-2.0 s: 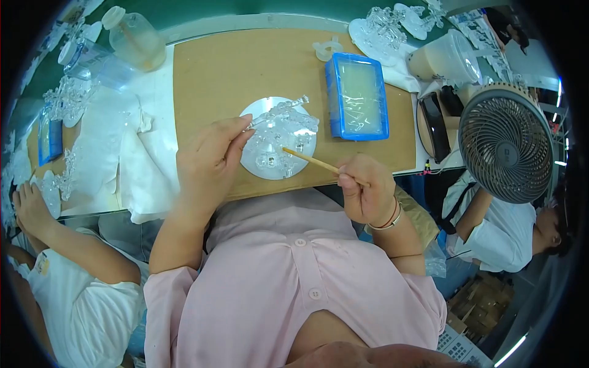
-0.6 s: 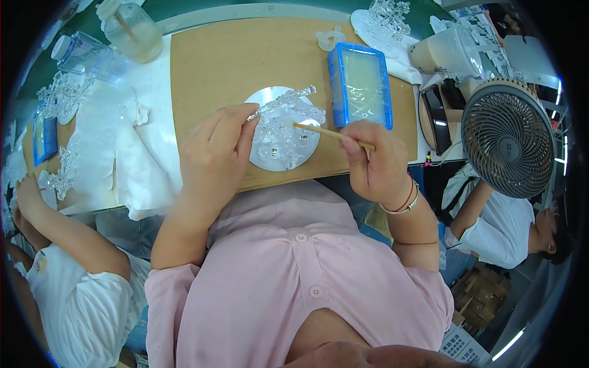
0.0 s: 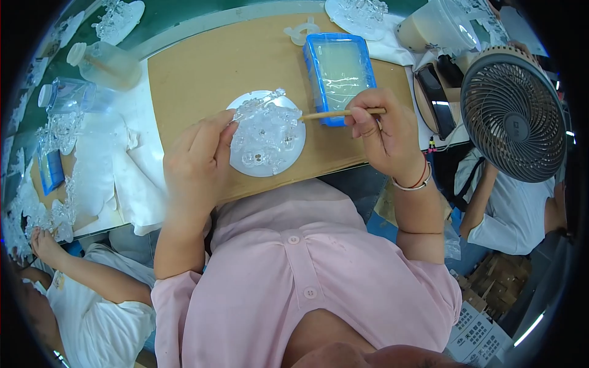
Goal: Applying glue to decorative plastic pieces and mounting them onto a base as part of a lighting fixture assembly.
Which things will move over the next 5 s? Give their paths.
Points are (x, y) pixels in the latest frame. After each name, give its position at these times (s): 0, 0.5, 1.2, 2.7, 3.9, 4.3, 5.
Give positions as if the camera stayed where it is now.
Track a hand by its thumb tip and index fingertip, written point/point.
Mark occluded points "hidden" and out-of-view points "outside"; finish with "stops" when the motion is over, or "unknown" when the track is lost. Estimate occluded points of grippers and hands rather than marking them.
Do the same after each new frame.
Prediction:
wooden glue brush: (341, 114) (341, 125) (325, 168) (332, 174) (369, 170) (333, 155) (332, 144)
clear plastic ornament on round base: (267, 132) (266, 131) (262, 132) (260, 137) (261, 125) (260, 124) (253, 134)
left hand: (231, 125)/(230, 116) (226, 126)/(222, 118) (218, 133)/(209, 124) (257, 177)/(229, 123) (267, 159)/(225, 115) (260, 161)/(220, 116) (222, 152)/(219, 141)
right hand: (351, 109)/(353, 107) (355, 137)/(357, 131) (337, 178)/(341, 179) (347, 180)/(349, 177) (398, 176)/(399, 170) (347, 160)/(350, 156) (349, 151)/(349, 150)

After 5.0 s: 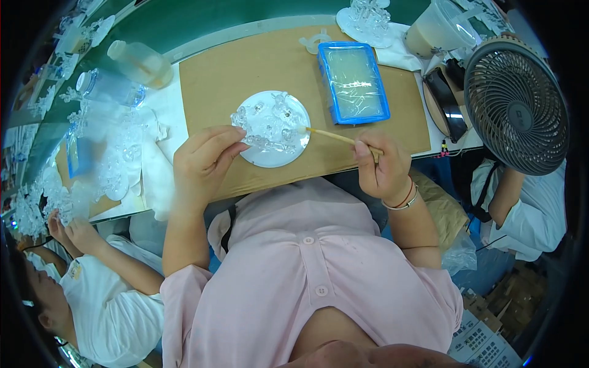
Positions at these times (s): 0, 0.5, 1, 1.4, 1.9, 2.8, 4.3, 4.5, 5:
wooden glue brush: (342, 139) (323, 161) (342, 155) (390, 125) (352, 131) (347, 154) (394, 160) (414, 157) (425, 153)
clear plastic ornament on round base: (271, 129) (264, 135) (270, 127) (274, 126) (279, 127) (293, 127) (280, 110) outside outside
left hand: (244, 145)/(241, 133) (260, 159)/(256, 151) (280, 151)/(275, 142) (257, 143)/(254, 124) (266, 151)/(263, 142) (278, 152)/(273, 144) (259, 131)/(253, 125) (180, 15)/(177, 15) outside
right hand: (358, 146)/(358, 144) (337, 165)/(338, 165) (363, 159)/(365, 157) (416, 128)/(415, 125) (376, 137)/(378, 130) (364, 152)/(364, 150) (417, 175)/(416, 166) (453, 202)/(455, 182) (452, 192)/(458, 180)

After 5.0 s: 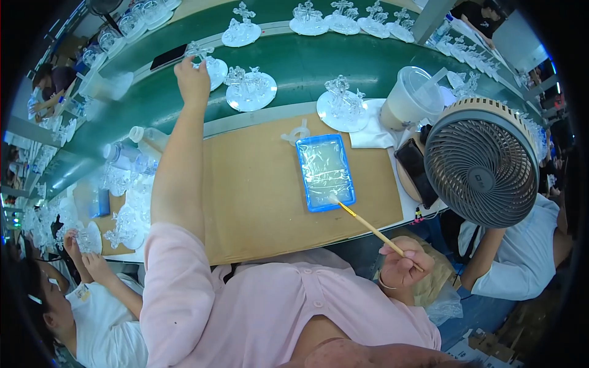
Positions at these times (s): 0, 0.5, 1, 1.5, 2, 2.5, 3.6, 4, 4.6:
wooden glue brush: (377, 234) (377, 234) (349, 209) (353, 200) (371, 199) (302, 237) (258, 222) (252, 234) (273, 210)
clear plastic ornament on round base: (209, 71) (216, 82) (233, 111) (233, 111) (233, 111) hidden hidden hidden hidden
clear plastic ornament on round base: (250, 89) (243, 92) (239, 222) (251, 210) (252, 211) (254, 212) (248, 211) (249, 211) (253, 210)
left hand: (204, 64)/(197, 62) (234, 73)/(227, 60) (231, 209)/(226, 198) (229, 209)/(220, 197) (226, 206)/(223, 195) (227, 208)/(224, 197) (233, 209)/(229, 202) stops
right hand: (402, 264)/(410, 253) (404, 263)/(410, 250) (367, 215)/(366, 208) (372, 196)/(371, 193) (411, 196)/(403, 195) (320, 243)/(321, 236) (271, 222)/(271, 218) (267, 250)/(261, 250) (280, 208)/(280, 205)

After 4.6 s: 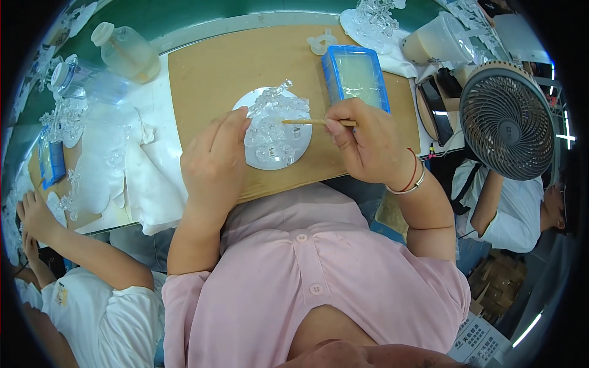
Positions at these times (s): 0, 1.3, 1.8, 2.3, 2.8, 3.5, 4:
wooden glue brush: (318, 122) (346, 120) (346, 164) (359, 158) (364, 140) (369, 145) (345, 165)
clear plastic ornament on round base: (273, 127) (272, 125) (272, 126) (282, 132) (285, 132) (291, 131) (293, 129)
left hand: (242, 124)/(245, 111) (229, 120)/(222, 109) (227, 124)/(217, 113) (234, 149)/(244, 90) (254, 174)/(244, 107) (277, 175)/(245, 119) (286, 164)/(252, 121)
right hand: (327, 120)/(329, 116) (359, 135)/(360, 132) (359, 173)/(363, 172) (371, 164)/(374, 161) (376, 145)/(375, 141) (373, 153)/(378, 150) (354, 171)/(361, 169)

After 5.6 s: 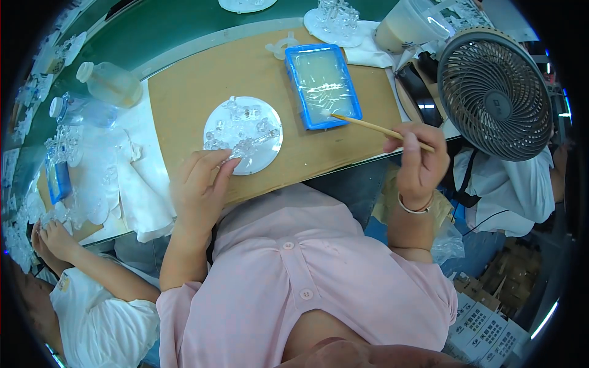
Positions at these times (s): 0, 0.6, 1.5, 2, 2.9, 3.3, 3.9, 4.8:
wooden glue brush: (380, 130) (316, 159) (312, 148) (316, 134) (371, 127) (363, 148) (331, 139) (333, 142)
clear plastic ornament on round base: (243, 135) (243, 132) (235, 144) (241, 149) (246, 135) (250, 132) (256, 133) (256, 130)
left hand: (235, 162)/(226, 154) (233, 164)/(216, 129) (225, 157)/(222, 147) (237, 168)/(233, 161) (253, 153)/(244, 150) (259, 151)/(251, 146) (265, 154)/(261, 147) (263, 156)/(265, 147)
right hand: (409, 136)/(403, 132) (341, 163)/(337, 158) (327, 158)/(324, 158) (336, 134)/(331, 131) (403, 131)/(396, 127) (399, 153)/(392, 145) (352, 140)/(346, 138) (352, 142)/(346, 141)

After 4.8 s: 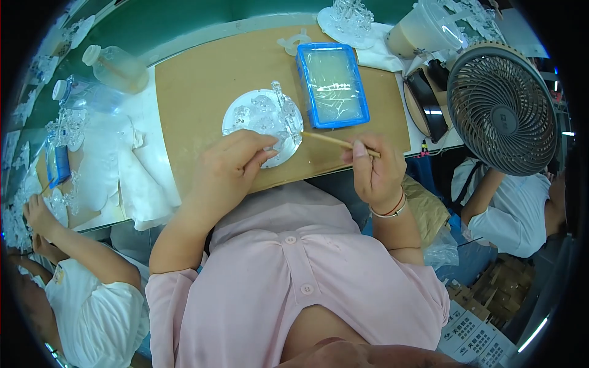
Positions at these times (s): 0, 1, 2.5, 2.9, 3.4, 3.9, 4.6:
wooden glue brush: (338, 143) (382, 133) (400, 144) (371, 122) (372, 106) (379, 106) (315, 154)
clear plastic ornament on round base: (263, 126) outside outside stops
clear plastic ornament on round base: hidden outside (238, 118) (240, 117) (248, 128) (250, 130) (253, 131)
left hand: (267, 151)/(270, 143) outside (227, 103)/(222, 70) (214, 110)/(204, 90) (213, 132)/(204, 119) stops
right hand: (357, 145)/(351, 143) (373, 167)/(375, 149) (425, 167)/(426, 161) (386, 118)/(391, 120) (391, 98)/(393, 99) (410, 94)/(406, 97) (339, 158)/(342, 155)

